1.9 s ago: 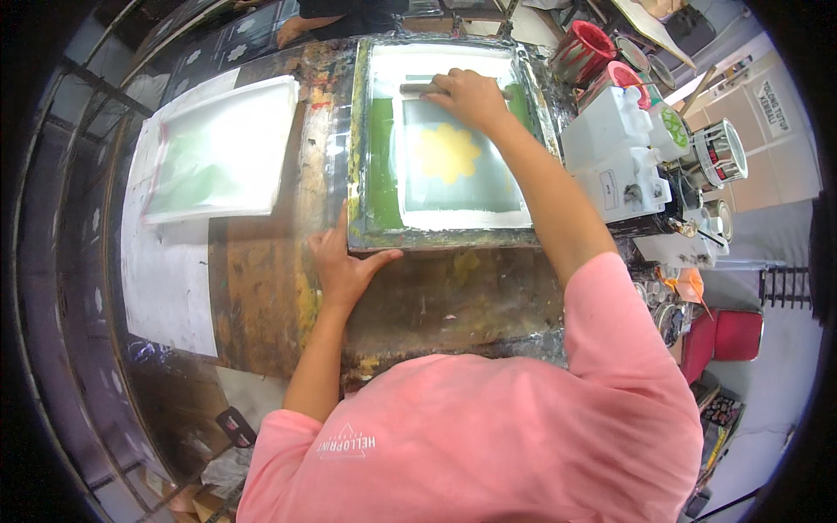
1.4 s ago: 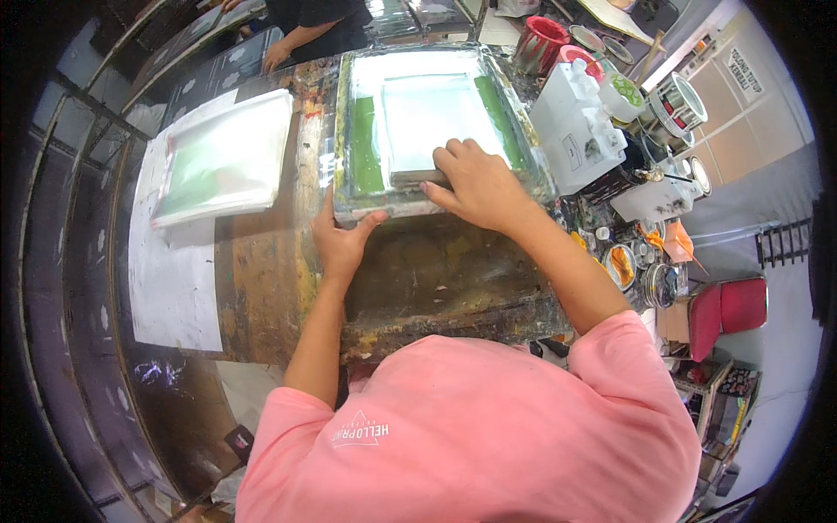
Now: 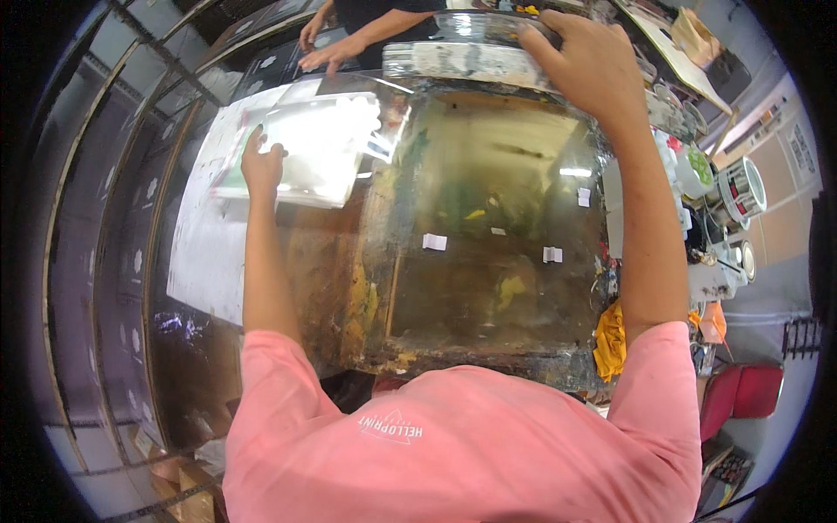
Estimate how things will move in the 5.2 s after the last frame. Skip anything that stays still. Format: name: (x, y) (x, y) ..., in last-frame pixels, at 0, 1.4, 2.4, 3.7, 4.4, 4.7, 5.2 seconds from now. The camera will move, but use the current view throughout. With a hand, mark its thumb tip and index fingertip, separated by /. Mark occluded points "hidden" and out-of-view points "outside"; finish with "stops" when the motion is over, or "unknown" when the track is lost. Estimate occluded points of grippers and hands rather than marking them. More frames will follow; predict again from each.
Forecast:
screen printing frame: (504, 63) (533, 80) (526, 127) (508, 169) (526, 148) (541, 102) (538, 66)
wooden squeegee: (549, 31) hidden hidden (515, 112) (530, 182) (551, 83) (552, 57)
clear plastic sheet: hidden (490, 177) (501, 201) (501, 201) (501, 201) (501, 201) (522, 175)
left hand: (281, 145)/(260, 127) (540, 278)/(526, 210) (466, 185)/(435, 154) (452, 267)/(409, 213) (447, 204)/(399, 163) (459, 217)/(407, 164) (464, 197)/(430, 159)
right hand: (527, 32)/(551, 32) (522, 35)/(549, 48) (516, 107)/(544, 88) (486, 115)/(503, 110) (509, 185)/(532, 170) (518, 74)/(545, 81) (520, 16)/(548, 39)

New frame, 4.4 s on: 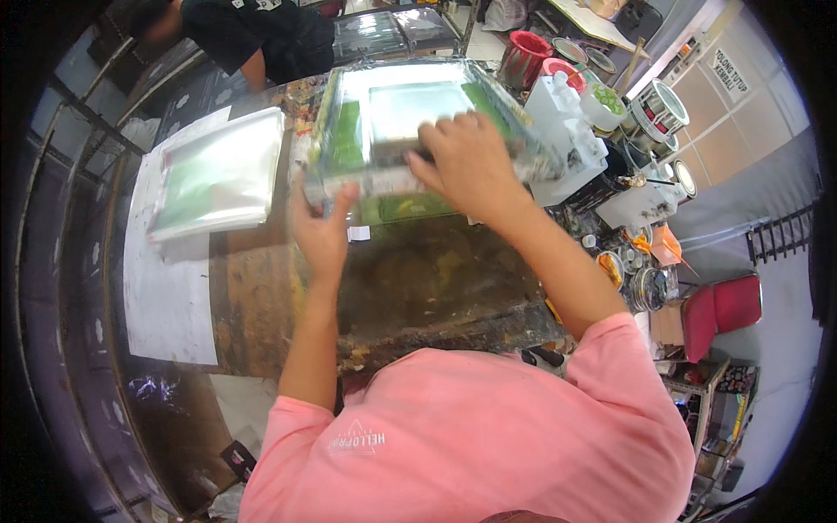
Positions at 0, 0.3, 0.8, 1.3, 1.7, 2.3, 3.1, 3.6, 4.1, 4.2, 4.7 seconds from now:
screen printing frame: (421, 120) (423, 71) (415, 39) (386, 42) (383, 45) (392, 54) (415, 51) (408, 54) (394, 59) (402, 64) (402, 76)
wooden squeegee: (432, 150) (429, 52) (427, 28) (424, 7) (435, 6) (418, 22) hidden hidden hidden hidden hidden
clear plastic sheet: (412, 207) (412, 207) (419, 143) (259, 143) (172, 98) (172, 98) (172, 98) hidden hidden hidden hidden
clear plastic sheet: hidden hidden hidden hidden hidden (220, 175) (402, 158) (407, 163) (396, 167) (390, 170) (403, 172)
left hand: (357, 191)/(307, 165) (375, 203)/(317, 165) (376, 183)/(338, 156) (215, 179)/(195, 160) (248, 203)/(228, 185) (213, 180)/(216, 179) (483, 230)/(445, 179) (487, 240)/(452, 187) (481, 231)/(459, 188) (454, 206)/(429, 172) (462, 245)/(428, 187)
right hand: (411, 158)/(431, 139) (394, 51)/(425, 52) outside/(422, 13) (393, 10)/(425, 13) (401, 13)/(438, 17) (398, 21)/(437, 24) (376, 15)/(422, 25) (378, 2)/(425, 16) (385, 20)/(430, 26) (391, 35)/(428, 24) (386, 43)/(426, 30)

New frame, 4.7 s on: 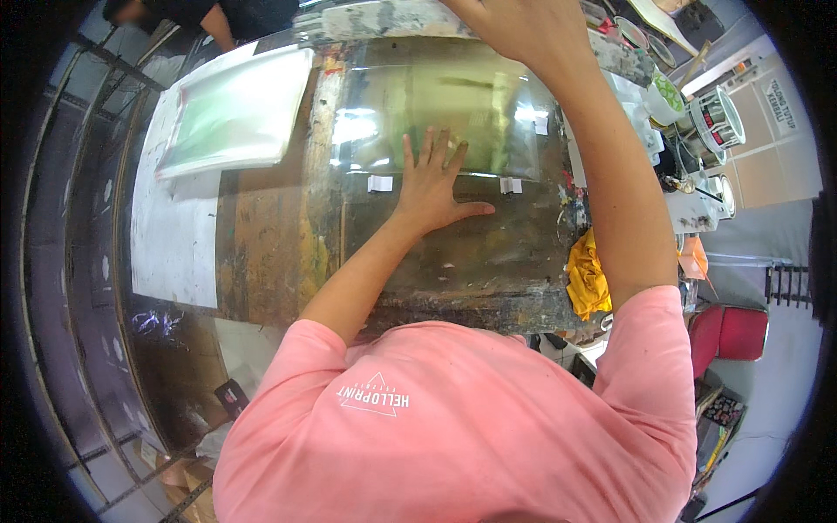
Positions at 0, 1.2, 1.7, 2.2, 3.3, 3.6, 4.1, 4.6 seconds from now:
screen printing frame: (451, 18) (456, 7) (457, 102) (453, 108) (466, 77) (460, 27) outside outside
wooden squeegee: hidden hidden (465, 167) (459, 82) (466, 113) outside outside outside
clear plastic sheet: (438, 124) (447, 122) hidden hidden (441, 165) (441, 165) (437, 79) (258, 84)
left hand: (490, 212)/(462, 144) (474, 176)/(438, 121) (403, 203)/(358, 160) (400, 217)/(360, 174) (384, 143)/(337, 114) (398, 166)/(340, 126) (375, 117)/(345, 94) (213, 125)/(195, 108)
right hand: outside outside (445, 174)/(462, 161) (434, 94)/(446, 81) (449, 120)/(470, 100) outside outside outside

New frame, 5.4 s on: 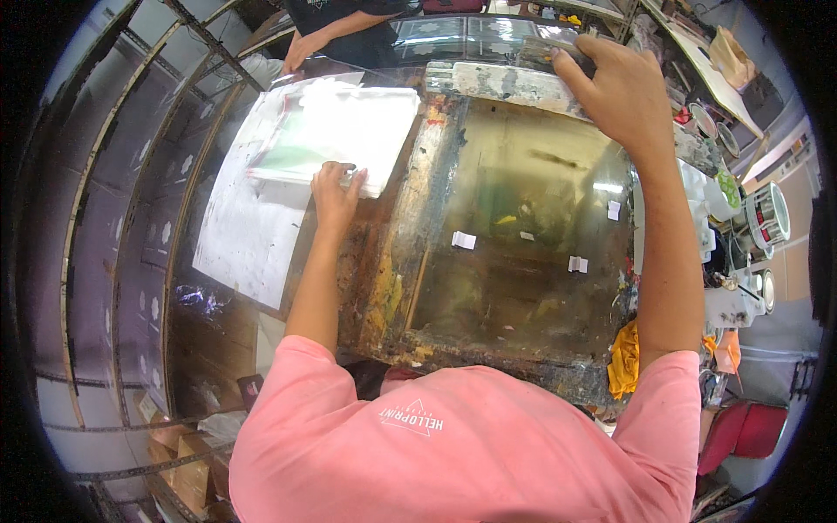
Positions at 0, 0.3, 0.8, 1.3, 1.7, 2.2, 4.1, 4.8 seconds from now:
screen printing frame: (536, 82) (546, 82) (564, 83) (558, 88) (560, 92) (543, 170) (558, 152) (552, 66)
wooden squeegee: (572, 58) (582, 54) (580, 65) (571, 126) (561, 167) (550, 210) (574, 156) (576, 37)
clear plastic sheet: (337, 137) (352, 126) (519, 181) (532, 195) (530, 196) hidden (536, 218) (545, 179)
left hand: (363, 172)/(350, 170) (388, 149)/(381, 151) (554, 286)/(546, 221) (566, 305)/(561, 241) (567, 300)/(567, 241) (485, 241)/(451, 195) (474, 198)/(423, 151) (496, 193)/(465, 155)
right hand: (558, 57)/(581, 50) (555, 52)/(577, 49) (558, 42)/(584, 55) (557, 30)/(587, 44) (556, 40)/(588, 56) (530, 214)/(550, 203) (549, 157)/(574, 152) (561, 32)/(589, 47)

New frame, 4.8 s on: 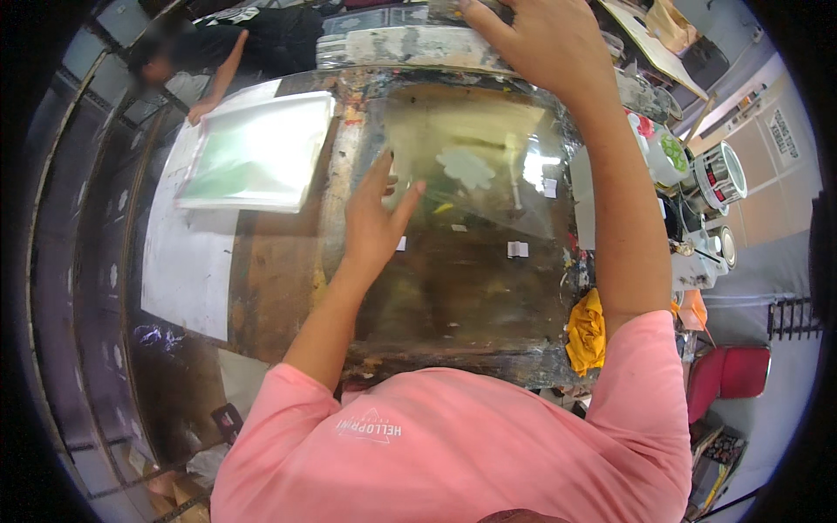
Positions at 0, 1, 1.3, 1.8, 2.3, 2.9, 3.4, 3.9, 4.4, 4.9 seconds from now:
screen printing frame: (464, 47) (443, 50) (442, 59) (461, 60) (475, 66) (467, 69) (461, 37) (471, 48) (476, 57) (468, 91)
clear plastic sheet: (467, 170) (225, 100) stops
clear plastic sheet: hidden hidden (256, 155) (338, 154) (434, 173) (455, 180) (455, 171) (454, 172) (454, 181) (447, 195)
left hand: (419, 190)/(384, 154) (291, 189)/(271, 170) (285, 186)/(275, 174) (384, 182)/(373, 188) (501, 265)/(477, 201) (529, 283)/(510, 211) (536, 283)/(518, 219) (535, 283)/(523, 224) (532, 287)/(527, 234) (445, 201)/(394, 161)
right hand: (472, 9)/(507, 22) (476, 16)/(509, 16) (472, 28)/(502, 15) (471, 21)/(506, 27) (470, 18)/(507, 31) (471, 13)/(511, 31) outside/(511, 6) outside/(515, 7) (476, 3)/(511, 13) (469, 62)/(504, 56)

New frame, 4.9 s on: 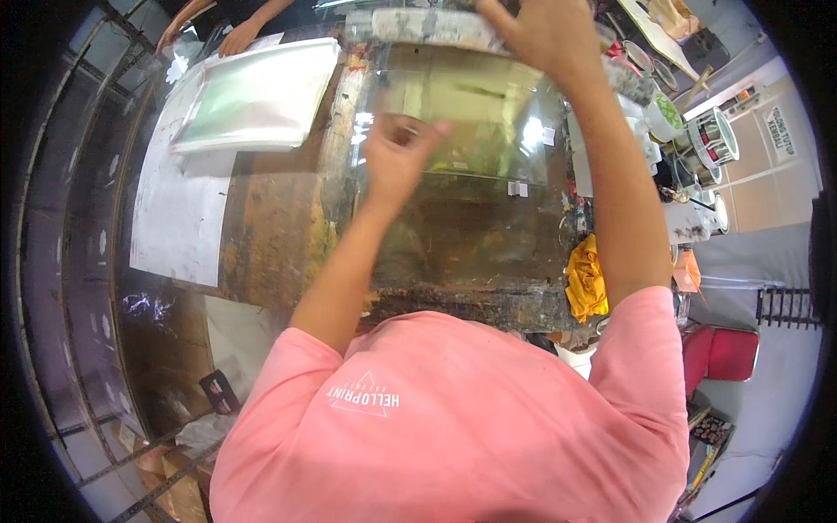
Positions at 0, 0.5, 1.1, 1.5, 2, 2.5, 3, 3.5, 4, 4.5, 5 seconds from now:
screen printing frame: (477, 29) (472, 102) (463, 103) (470, 101) (474, 107) (473, 109) (470, 113) (479, 106) (482, 78) (508, 37) (504, 25)
wooden squeegee: hidden (480, 162) (469, 154) (472, 161) (475, 58) (472, 177) (476, 84) (486, 76) (500, 91) (516, 6) outside
clear plastic sheet: (451, 128) (451, 128) (451, 128) (451, 128) (451, 128) (451, 128) (451, 128) (451, 128) (451, 128) (451, 128) (501, 84)
left hand: (450, 131)/(400, 96) (423, 192)/(374, 144) (424, 200)/(373, 148) (422, 204)/(372, 150) (419, 206)/(372, 152) (417, 207)/(377, 156) (415, 211)/(376, 156) (417, 202)/(371, 150) (402, 120)/(358, 94) (413, 191)/(367, 156) (375, 104)/(354, 82)
right hand: (481, 2)/(512, 3) (465, 168)/(473, 152) (463, 161)/(471, 153) (464, 171)/(465, 153) (463, 61)/(472, 56) (463, 190)/(467, 170) (458, 93)/(464, 84) (483, 83)/(493, 81) (482, 95)/(497, 83) outside/(515, 2) outside

